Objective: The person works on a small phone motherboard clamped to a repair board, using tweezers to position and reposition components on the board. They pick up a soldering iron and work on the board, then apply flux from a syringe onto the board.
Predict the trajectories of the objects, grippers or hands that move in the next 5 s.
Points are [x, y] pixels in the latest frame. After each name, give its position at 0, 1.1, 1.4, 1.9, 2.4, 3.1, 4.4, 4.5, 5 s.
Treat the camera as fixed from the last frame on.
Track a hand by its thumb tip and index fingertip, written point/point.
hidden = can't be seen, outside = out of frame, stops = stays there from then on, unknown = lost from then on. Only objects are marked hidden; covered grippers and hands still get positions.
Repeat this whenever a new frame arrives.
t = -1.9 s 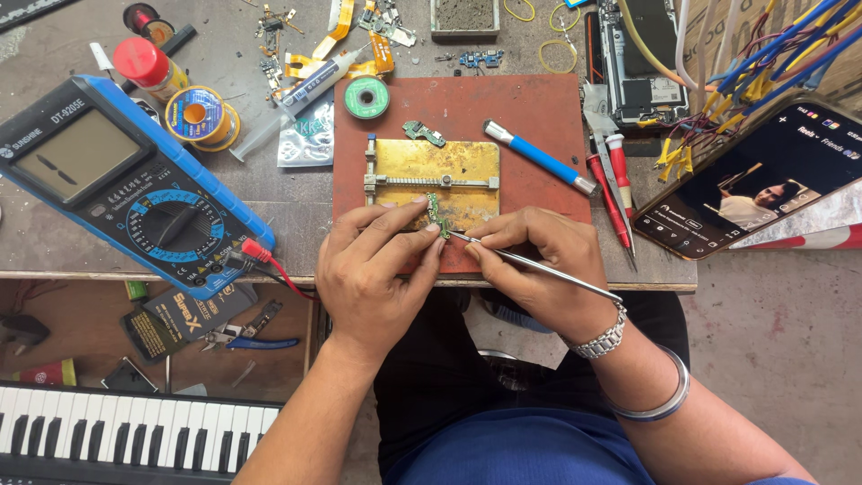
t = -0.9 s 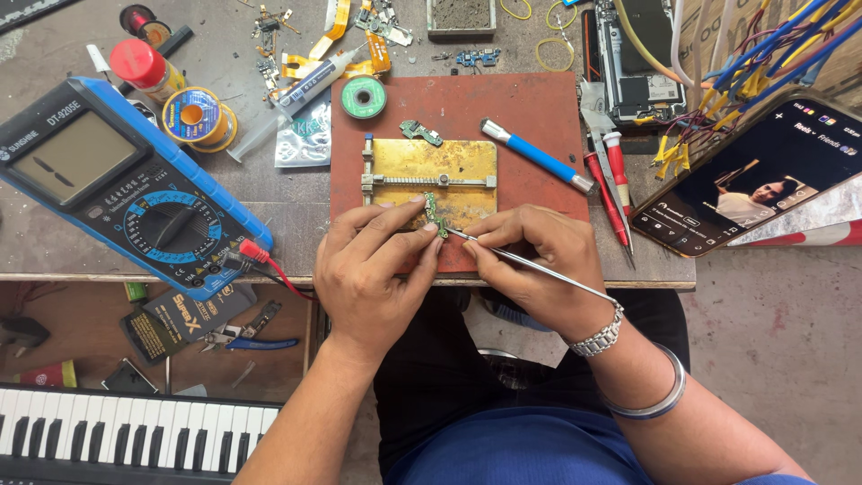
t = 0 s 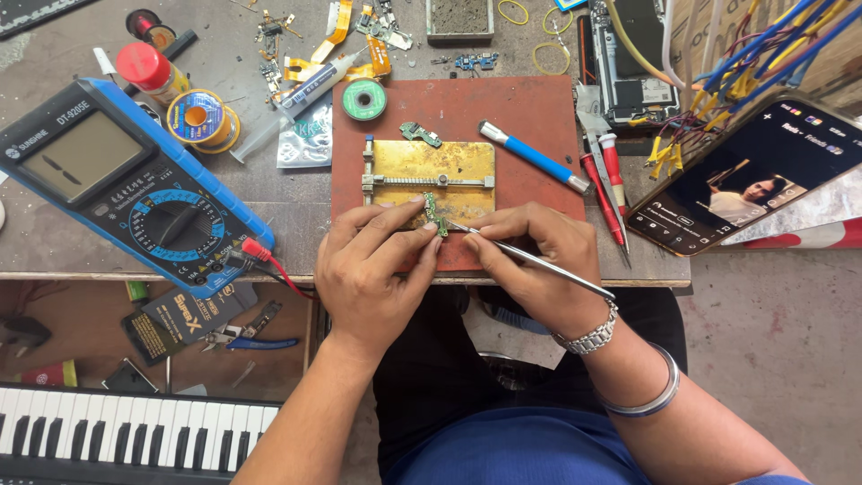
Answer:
small green circuit board: [435, 216] [316, 269] [314, 275] [300, 299] [307, 282] [311, 284] [390, 306] [399, 311] [401, 314]
metal tweezers: [531, 260] [472, 329] [487, 326] [497, 354] [475, 331] [473, 332] outside outside outside
left hand: [435, 239]/[434, 227] [314, 304]/[302, 293] [323, 305]/[305, 302] [308, 327]/[290, 295] [297, 302]/[275, 289] [300, 298]/[283, 290] [363, 321]/[357, 314] [371, 327]/[365, 321] [370, 330]/[363, 324]
right hand: [477, 235]/[493, 230] [385, 302]/[408, 302] [402, 293]/[422, 293] [405, 321]/[428, 313] [389, 300]/[411, 292] [389, 302]/[414, 291] outside/[799, 469] outside/[795, 447] outside

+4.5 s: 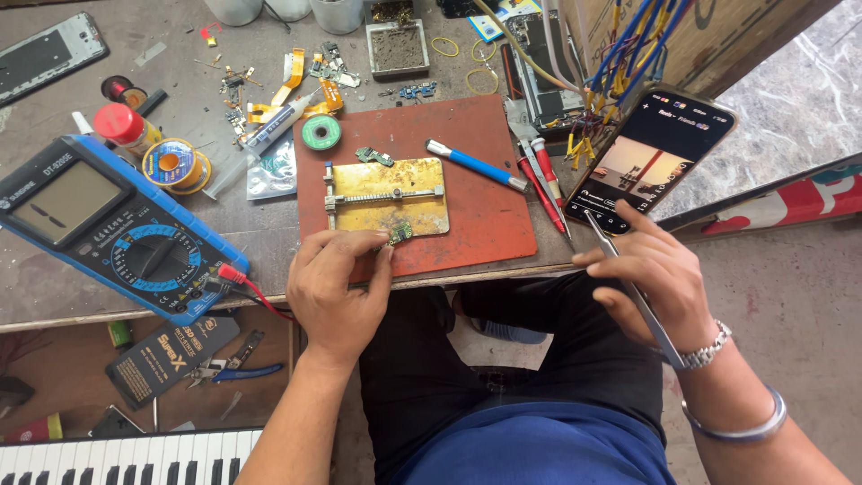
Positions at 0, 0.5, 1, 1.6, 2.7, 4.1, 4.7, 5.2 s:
small green circuit board: [399, 234] [400, 235] [390, 234] [392, 234] [384, 235] [384, 218] [378, 218] [375, 221]
metal tweezers: [637, 294] [648, 295] [629, 287] [619, 297] [568, 310] [462, 226] stops
left hand: [384, 248]/[382, 239] [384, 249]/[382, 238] [375, 249]/[372, 240] [377, 246]/[374, 238] [370, 248]/[367, 240] [380, 235]/[368, 225] [378, 236]/[363, 223] [377, 239]/[360, 226]
right hand: [595, 285]/[599, 269] [605, 288]/[611, 270] [589, 268]/[594, 259] [585, 287]/[583, 276] [536, 292]/[537, 291] [426, 227]/[427, 199] [421, 226]/[421, 199] [421, 229]/[421, 204]

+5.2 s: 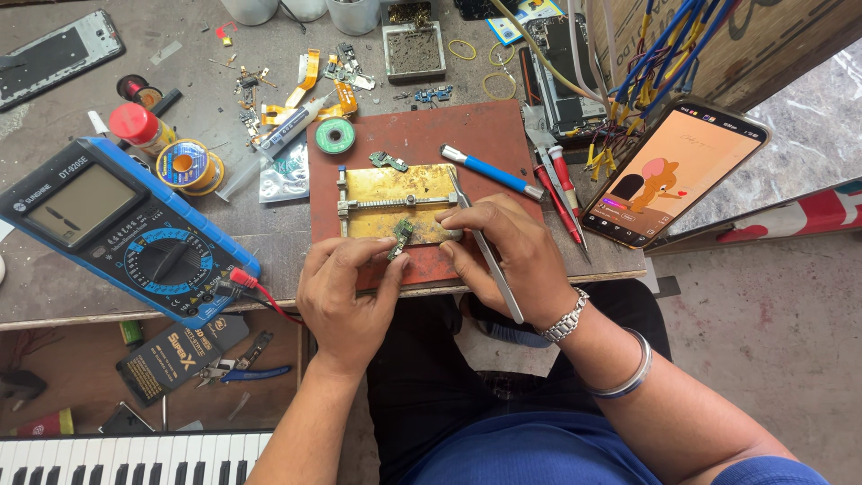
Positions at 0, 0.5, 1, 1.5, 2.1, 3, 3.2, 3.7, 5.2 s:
small green circuit board: [400, 237] [394, 230] [388, 221] [382, 221] [401, 254] [418, 238] [427, 244] [427, 242] [416, 245]
metal tweezers: [486, 248] [486, 248] [486, 244] [482, 249] [463, 256] [626, 323] [671, 321] [680, 302] [638, 322]
left hand: [402, 255]/[385, 243] [394, 250]/[375, 244] [391, 241]/[369, 238] [382, 242]/[357, 238] [392, 258]/[366, 261] [411, 252]/[397, 251] [421, 259]/[408, 257] [422, 258]/[406, 256] [412, 261]/[396, 259]
right hand: [448, 246]/[450, 222] [446, 247]/[448, 220] [448, 242]/[450, 215] [443, 249]/[444, 219] [429, 254]/[432, 233] [584, 315]/[602, 308] [626, 314]/[643, 295] [639, 294]/[649, 275] [602, 312]/[605, 297]

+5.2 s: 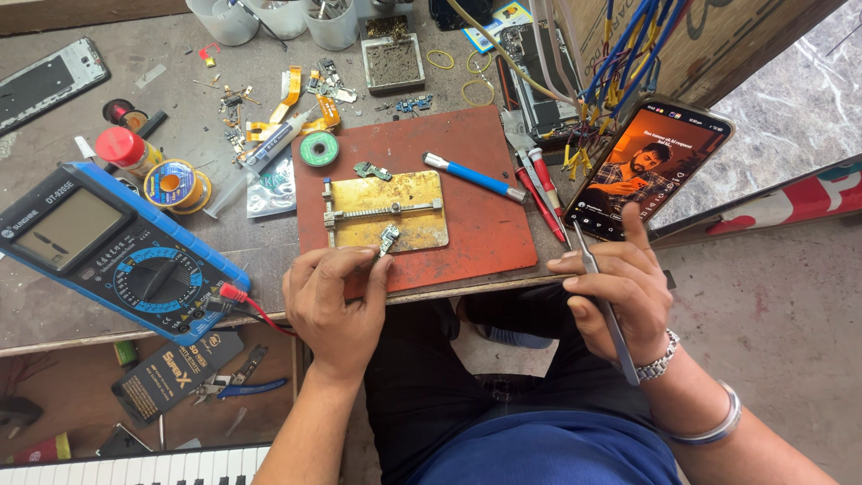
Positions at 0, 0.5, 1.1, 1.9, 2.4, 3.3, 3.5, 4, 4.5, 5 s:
small green circuit board: [388, 240] [387, 238] [388, 225] [409, 222] [404, 228] [404, 221] stops
metal tweezers: [606, 303] [525, 289] [465, 236] [465, 222] [456, 231] [453, 225] stops
left hand: [386, 257]/[367, 255] [382, 253]/[363, 253] [384, 243]/[365, 239] [400, 239]/[381, 240] [397, 239]/[375, 244] [396, 236]/[385, 225] stops
right hand: [571, 296]/[574, 281] [487, 276]/[490, 270] [436, 235]/[431, 208] [432, 228]/[437, 207] [426, 232]/[431, 220] [426, 227]/[428, 213] [428, 227]/[428, 214] [426, 226]/[429, 211] [430, 222]/[431, 206] [433, 222]/[432, 209]

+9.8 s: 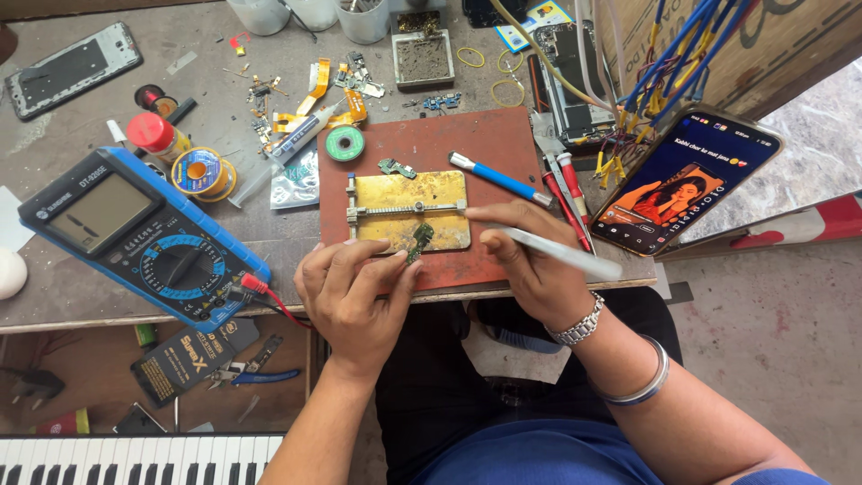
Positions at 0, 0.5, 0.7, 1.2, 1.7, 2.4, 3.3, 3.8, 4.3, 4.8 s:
metal tweezers: [550, 248] [514, 251] [533, 249] [511, 261] [502, 266] [496, 262] [476, 261] [494, 250] [517, 274] [659, 325]
right hand: [481, 234]/[474, 213] [473, 236]/[480, 222] [486, 227]/[497, 223] [475, 239]/[484, 234] [473, 241]/[481, 236] [466, 245]/[471, 233] [455, 257]/[452, 233] [472, 241]/[471, 225] [486, 256]/[478, 238] [625, 305]/[629, 302]

